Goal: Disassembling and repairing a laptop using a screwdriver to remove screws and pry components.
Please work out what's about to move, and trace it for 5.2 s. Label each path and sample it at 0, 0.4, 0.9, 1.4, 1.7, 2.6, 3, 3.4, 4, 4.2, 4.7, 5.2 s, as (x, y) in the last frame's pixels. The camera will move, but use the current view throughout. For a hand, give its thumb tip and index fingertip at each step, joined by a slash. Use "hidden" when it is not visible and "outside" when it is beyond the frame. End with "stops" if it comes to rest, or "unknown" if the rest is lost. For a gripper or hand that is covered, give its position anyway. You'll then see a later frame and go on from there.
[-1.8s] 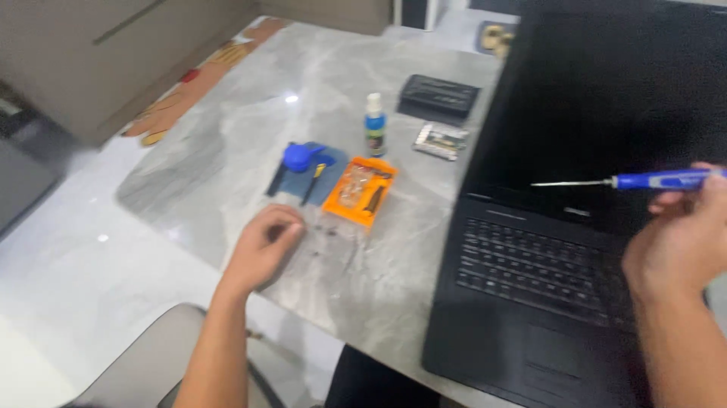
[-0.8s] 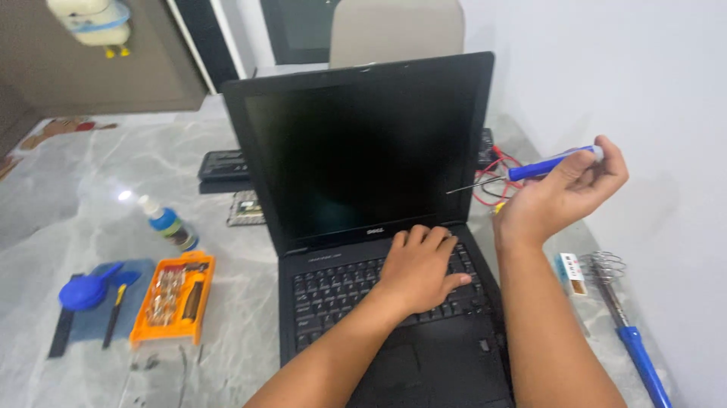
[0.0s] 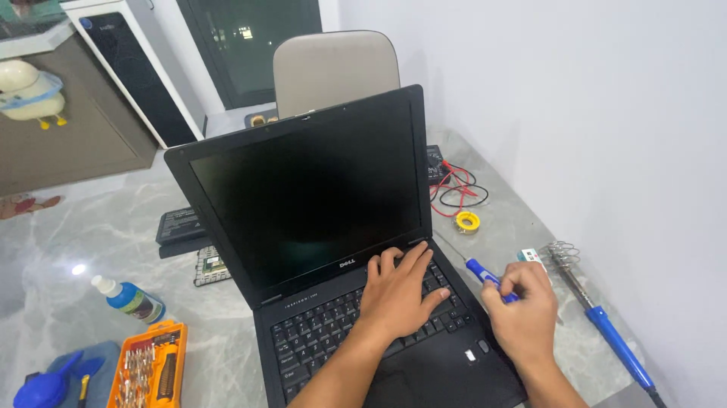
left hand: (447, 292)/(428, 251) (447, 293)/(429, 252) (449, 294)/(435, 251) (452, 300)/(455, 258) (452, 300)/(454, 256) (461, 308)/(474, 271) (461, 309)/(476, 268) (465, 312)/(472, 267) (463, 314)/(469, 266) (460, 309)/(467, 261) (464, 313)/(463, 258) (456, 313)/(456, 256)
right hand: (491, 285)/(507, 298) (485, 287)/(499, 297) (483, 286)/(496, 296) (477, 278)/(488, 265) (468, 283)/(480, 269) (471, 282)/(481, 260) (478, 279)/(490, 267) (474, 284)/(482, 271) (471, 282)/(484, 262) (461, 292)/(485, 258) (471, 281)/(483, 265) (465, 297)/(485, 258)

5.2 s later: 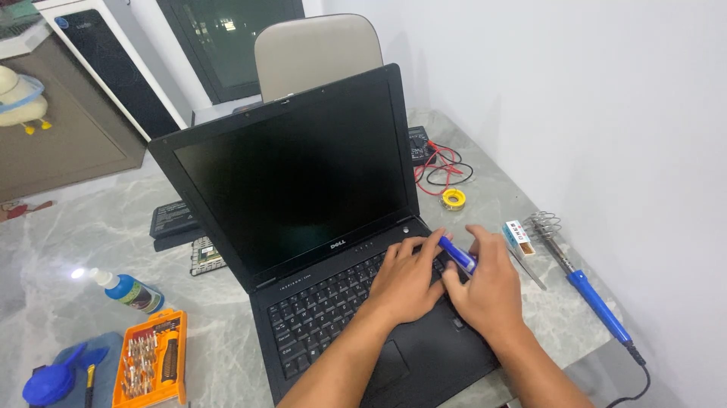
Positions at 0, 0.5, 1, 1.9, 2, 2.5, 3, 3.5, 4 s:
blue-handled screwdriver: (453, 250) (453, 250) (453, 248) (455, 248) (455, 248) (455, 248) (455, 247) (462, 245) (476, 250)
left hand: (443, 283)/(441, 229) (444, 282)/(440, 229) (444, 282)/(440, 228) (445, 281)/(438, 229) (446, 282)/(439, 229) (447, 284)/(440, 231) (446, 284)/(440, 230) (433, 261)/(424, 218) (401, 234)/(401, 214)
right hand: (451, 267)/(468, 228) (456, 257)/(469, 234) (452, 254)/(462, 235) (453, 252)/(462, 239) (454, 252)/(462, 240) (454, 252)/(463, 241) (455, 253)/(466, 239) (464, 251)/(480, 238) (508, 249)/(530, 242)

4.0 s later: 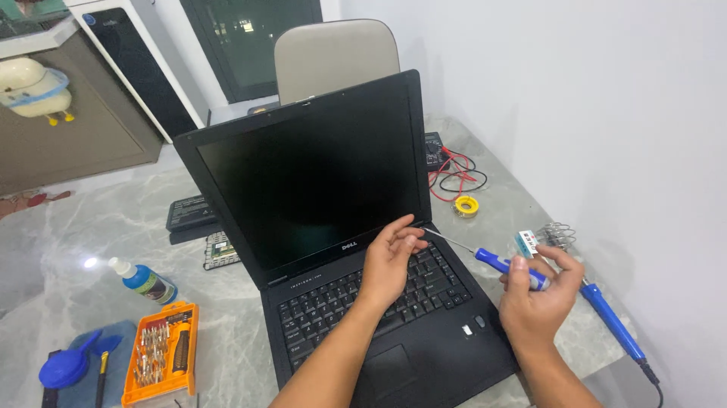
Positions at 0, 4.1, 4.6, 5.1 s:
blue-handled screwdriver: (488, 257) hidden hidden (517, 402)
black Dell laptop: (349, 246) (349, 246) (324, 346) (345, 336)
left hand: (413, 238)/(413, 218) (49, 266)/outside (129, 226)/(159, 203) (90, 302)/(133, 264)

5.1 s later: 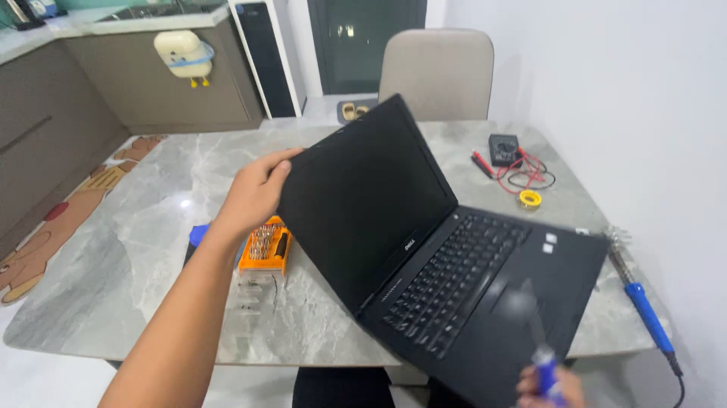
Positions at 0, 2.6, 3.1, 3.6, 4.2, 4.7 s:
blue-handled screwdriver: (543, 357) hidden (574, 170) (525, 180) (528, 179) (455, 246)
black Dell laptop: (417, 247) (487, 242) (481, 244) stops
left hand: (284, 162)/(301, 153) (352, 322)/(354, 292) (353, 318)/(353, 291) (355, 318)/(354, 289) (355, 318)/(356, 289) (355, 338)/(351, 290)

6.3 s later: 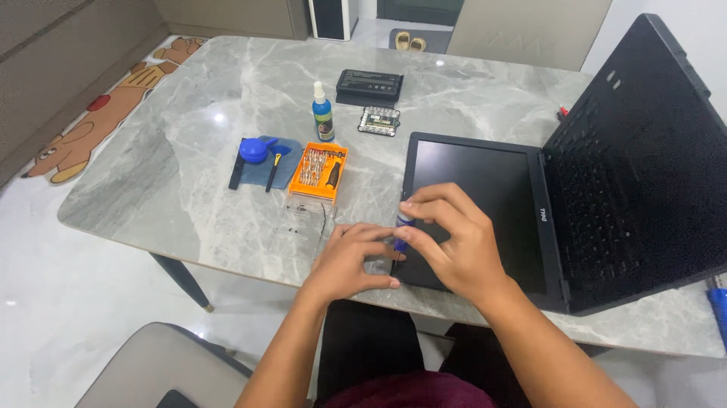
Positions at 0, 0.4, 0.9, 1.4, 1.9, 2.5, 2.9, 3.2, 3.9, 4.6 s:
blue-handled screwdriver: (402, 236) (402, 240) (410, 239) (410, 250) (409, 248) (407, 244) (407, 246) (409, 242) (412, 233) (413, 232)
right hand: (398, 227)/(400, 205) (389, 221)/(399, 216) (395, 226)/(404, 215) (406, 229)/(409, 221) (400, 225)/(402, 221) (401, 223)/(398, 216) (395, 230)/(401, 213) (400, 224)/(410, 210) (412, 213)/(404, 196) (414, 214)/(404, 199)

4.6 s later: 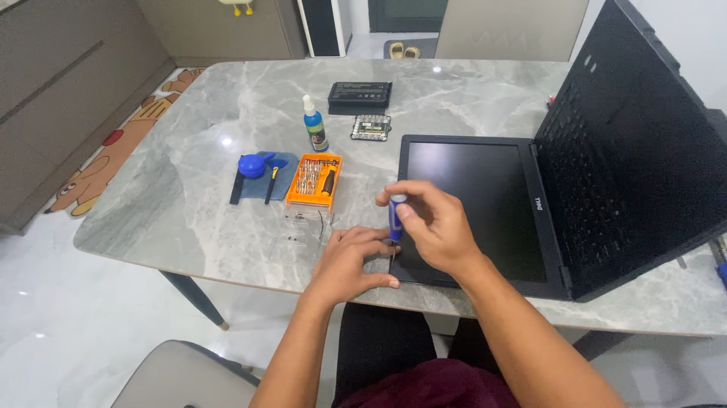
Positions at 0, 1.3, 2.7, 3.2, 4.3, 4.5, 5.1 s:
blue-handled screwdriver: (395, 224) (398, 226) (438, 201) (425, 207) (435, 207) (441, 205) (444, 198)
tiny black screw: hidden hidden (382, 230) (369, 240) hidden hidden hidden
left hand: (400, 287)/(392, 259) (400, 288)/(394, 256) (375, 244)/(373, 230) (371, 245)/(370, 237) (275, 252)/(277, 249) (270, 252)/(275, 251) (305, 233)/(305, 224)
right hand: (394, 206)/(384, 193) (396, 205)/(390, 186) (476, 180)/(483, 173) (460, 184)/(468, 175) (472, 186)/(479, 179) (477, 184)/(483, 179) (488, 185)/(497, 176)

